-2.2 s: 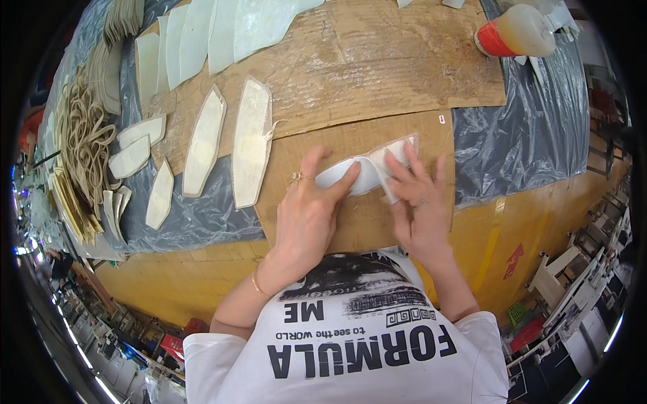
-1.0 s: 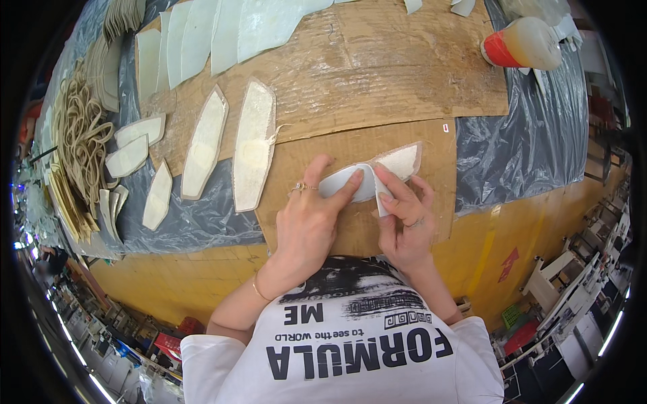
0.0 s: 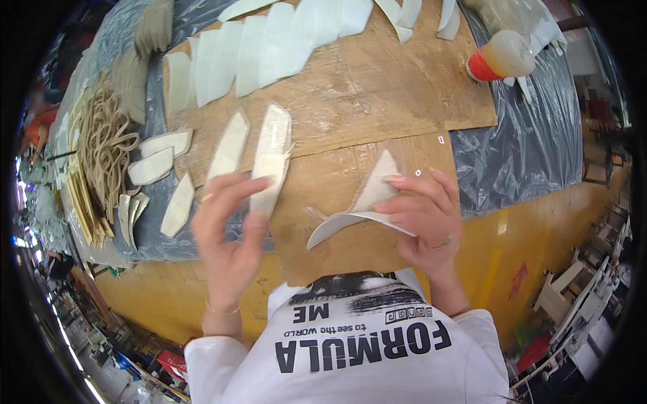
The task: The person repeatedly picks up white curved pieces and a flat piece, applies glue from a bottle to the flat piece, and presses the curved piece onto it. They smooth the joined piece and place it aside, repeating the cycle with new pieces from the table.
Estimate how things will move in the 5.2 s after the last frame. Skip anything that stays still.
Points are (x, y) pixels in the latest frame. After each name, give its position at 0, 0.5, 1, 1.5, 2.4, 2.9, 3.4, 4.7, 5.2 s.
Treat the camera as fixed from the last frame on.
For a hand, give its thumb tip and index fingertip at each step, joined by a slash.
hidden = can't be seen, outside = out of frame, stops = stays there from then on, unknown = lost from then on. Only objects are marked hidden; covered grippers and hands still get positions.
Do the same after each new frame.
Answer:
white curved piece: (356, 218) (362, 245) (352, 235) (361, 237) (364, 244) (368, 240) (368, 245) (369, 252) (354, 227)
flat gold piece with cream backing: (370, 195) (375, 232) (374, 203) (380, 206) (372, 204) (382, 191) (389, 196) (374, 205) (380, 195)
left hand: (271, 202)/(265, 197) (331, 161)/(359, 173) (360, 201)/(362, 205) (359, 215)/(367, 214) (348, 203)/(358, 194) (357, 217)/(369, 206) (368, 235)/(377, 195) (376, 224)/(385, 192) (370, 194)/(379, 184)
right hand: (388, 218)/(387, 218) (405, 258)/(416, 264) (385, 235)/(378, 243) (389, 223)/(397, 205) (365, 265)/(349, 273) (392, 202)/(400, 176) (399, 204)/(411, 179) (384, 205)/(394, 178) (375, 210)/(383, 201)

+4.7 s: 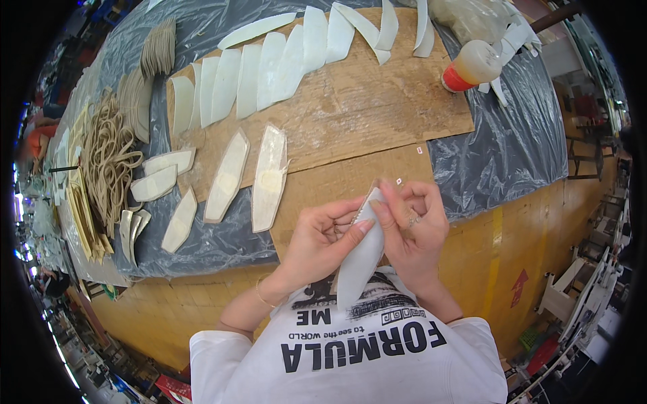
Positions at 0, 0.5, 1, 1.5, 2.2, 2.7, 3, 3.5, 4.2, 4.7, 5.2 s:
white curved piece: (362, 252) (346, 229) (353, 240) (357, 243) (354, 250) (344, 206) (339, 203) (355, 164) (350, 202) (358, 168) (364, 163)
flat gold piece with cream backing: (363, 209) (368, 199) (362, 200) hidden hidden hidden hidden hidden (347, 201) (332, 207) (359, 196)
left hand: (366, 227)/(373, 198) (359, 198)/(366, 190) (355, 189)/(362, 188) (353, 203)/(365, 186) (361, 214)/(348, 164) (329, 157)/(328, 152) (323, 158)/(310, 148) (341, 250)/(330, 193) (323, 223)/(332, 177) (309, 207)/(340, 190) (321, 216)/(346, 201)
right hand: (372, 209)/(379, 181) (365, 213)/(370, 203) (364, 210)/(371, 204) (368, 206)/(382, 200) (365, 204)/(366, 194) (350, 195)/(346, 188) (348, 202)/(349, 179) (365, 180)/(361, 174) (369, 204)/(366, 183) (332, 229)/(340, 194) (396, 172)/(385, 180)

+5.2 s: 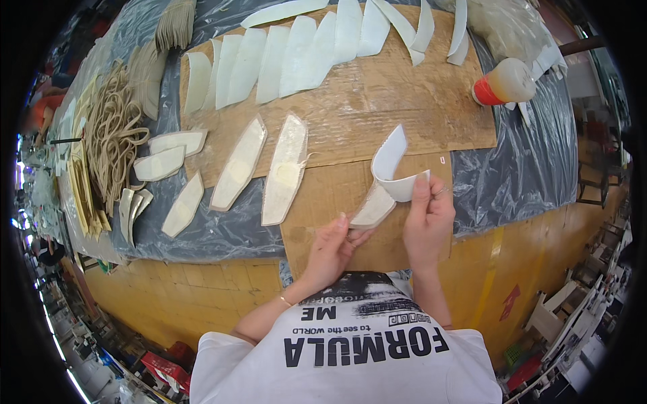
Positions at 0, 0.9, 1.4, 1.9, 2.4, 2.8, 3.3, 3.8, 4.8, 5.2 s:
white curved piece: (386, 167) (384, 175) (381, 185) (380, 185) (379, 184) (382, 186) (384, 189) (382, 186) (375, 220) hidden
flat gold piece with cream backing: (377, 200) (376, 209) (362, 234) (358, 237) (354, 225) (356, 227) (354, 231) (352, 227) (401, 222) (359, 239)
left hand: (336, 215)/(363, 203) (366, 204)/(373, 192) (362, 220)/(369, 206) (359, 225)/(365, 208) (353, 241)/(366, 201) (355, 249)/(369, 199) (349, 253)/(371, 199) (351, 245)/(367, 199) (368, 233)/(375, 212) (345, 219)/(341, 200)
right hand: (419, 180)/(405, 186) (412, 186)/(403, 187) (371, 229)/(373, 215) (370, 232)/(368, 218) (364, 239)/(361, 222) (365, 237)/(364, 222) (361, 247)/(362, 226) (364, 260)/(358, 226) (390, 222)/(390, 203) (394, 242)/(381, 228)

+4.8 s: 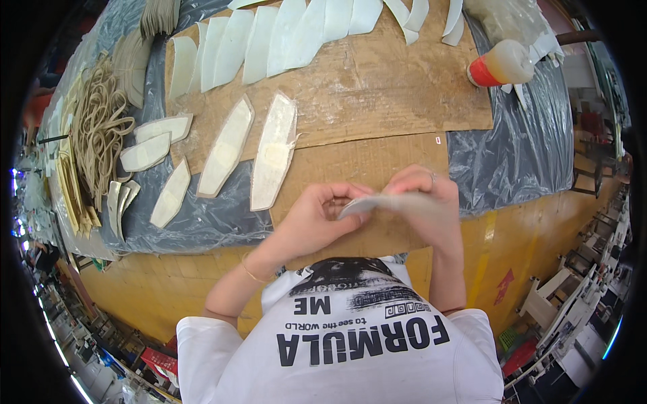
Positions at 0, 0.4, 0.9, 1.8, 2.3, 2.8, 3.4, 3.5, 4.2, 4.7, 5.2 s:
white curved piece: (369, 202) hidden hidden hidden hidden hidden (111, 217) (95, 250) hidden hidden hidden
flat gold piece with cream backing: (396, 204) (353, 222) (341, 192) (352, 118) (350, 148) (351, 182) (202, 194) (185, 196) (113, 205) (113, 201) (101, 224)
left hand: (362, 215)/(369, 194) (337, 202)/(333, 181) (337, 176)/(339, 165) (308, 125)/(310, 96) (272, 126)/(308, 111) (267, 155)/(330, 155) (103, 241)/(99, 236) (88, 270)/(82, 266) (117, 164)/(101, 175) (126, 207)/(109, 192) (81, 225)/(88, 220)
right hand: (385, 204)/(385, 184) (390, 225)/(375, 210) (378, 194)/(377, 188) (358, 143)/(383, 104) (424, 129)/(400, 108) (433, 124)/(418, 100) (384, 116)/(381, 94) (384, 123)/(380, 102) (396, 127)/(397, 101) (403, 122)/(403, 104) (408, 127)/(408, 110)

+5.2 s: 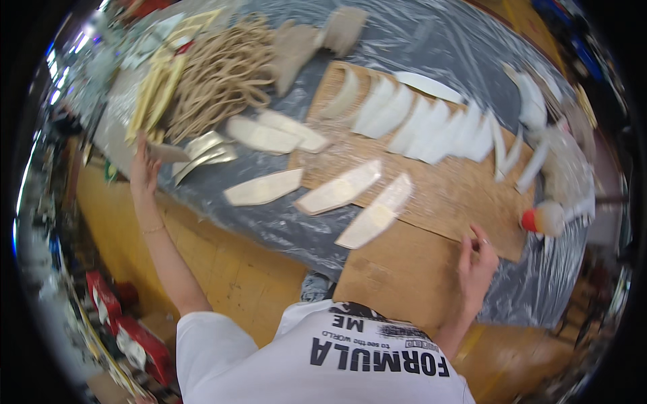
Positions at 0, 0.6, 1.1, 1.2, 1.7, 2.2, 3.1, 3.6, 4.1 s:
flat gold piece with cream backing: (165, 153) (198, 174) stops
flat cream piece with tan border: (376, 213) (376, 213) (376, 213) (376, 213) (376, 213) (380, 210) (406, 271) (402, 267) (401, 266)
left hand: (144, 137)/(151, 138) (288, 175)/(280, 162) (334, 105)/(332, 90) (334, 104)/(335, 94) (336, 118)/(335, 101) (372, 240)/(362, 214) (383, 287)/(386, 258) (363, 260)/(373, 230) (364, 258)/(371, 230)
right hand: (468, 239)/(473, 227) (447, 225)/(452, 213) (447, 167)/(450, 154) (448, 179)/(451, 166) (459, 226)/(464, 213) (409, 241)/(415, 226) (471, 264)/(468, 254) (518, 155)/(513, 145) (520, 151)/(516, 146)

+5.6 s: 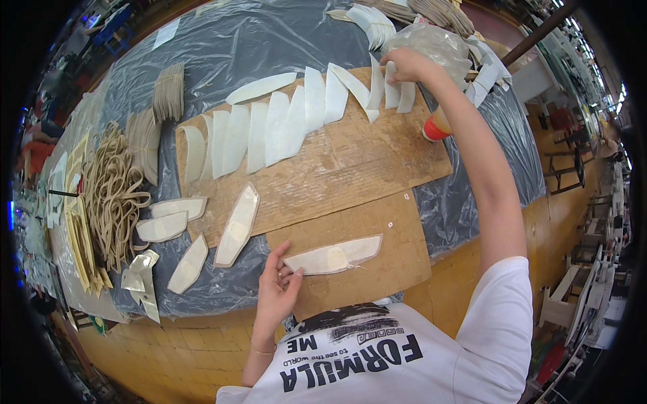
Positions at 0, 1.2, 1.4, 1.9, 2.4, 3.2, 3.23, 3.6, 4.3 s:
flat cream piece with tan border: (334, 257) (340, 256) (339, 255) (333, 255) (333, 255) (333, 255) (333, 255) (344, 264) (347, 260)
white curved piece: (261, 88) (255, 82) (272, 109) (355, 244) (336, 283) (339, 263) (339, 263) (346, 277) (388, 349)
left hand: (301, 270)/(290, 244) (308, 271)/(296, 243) (308, 277)/(293, 247) (347, 294)/(339, 267) (325, 293)/(322, 274) (302, 259)/(288, 248) (301, 256)/(286, 241) (323, 271)/(317, 263) (319, 265)/(312, 262)
right hand: (393, 80)/(383, 60) (272, 77)/(275, 55) (304, 22)/(299, 6) (389, 302)/(361, 262) (369, 285)/(370, 270) (362, 262)/(367, 261) (362, 264)/(366, 262) (368, 271)/(368, 264) (419, 306)/(418, 301)

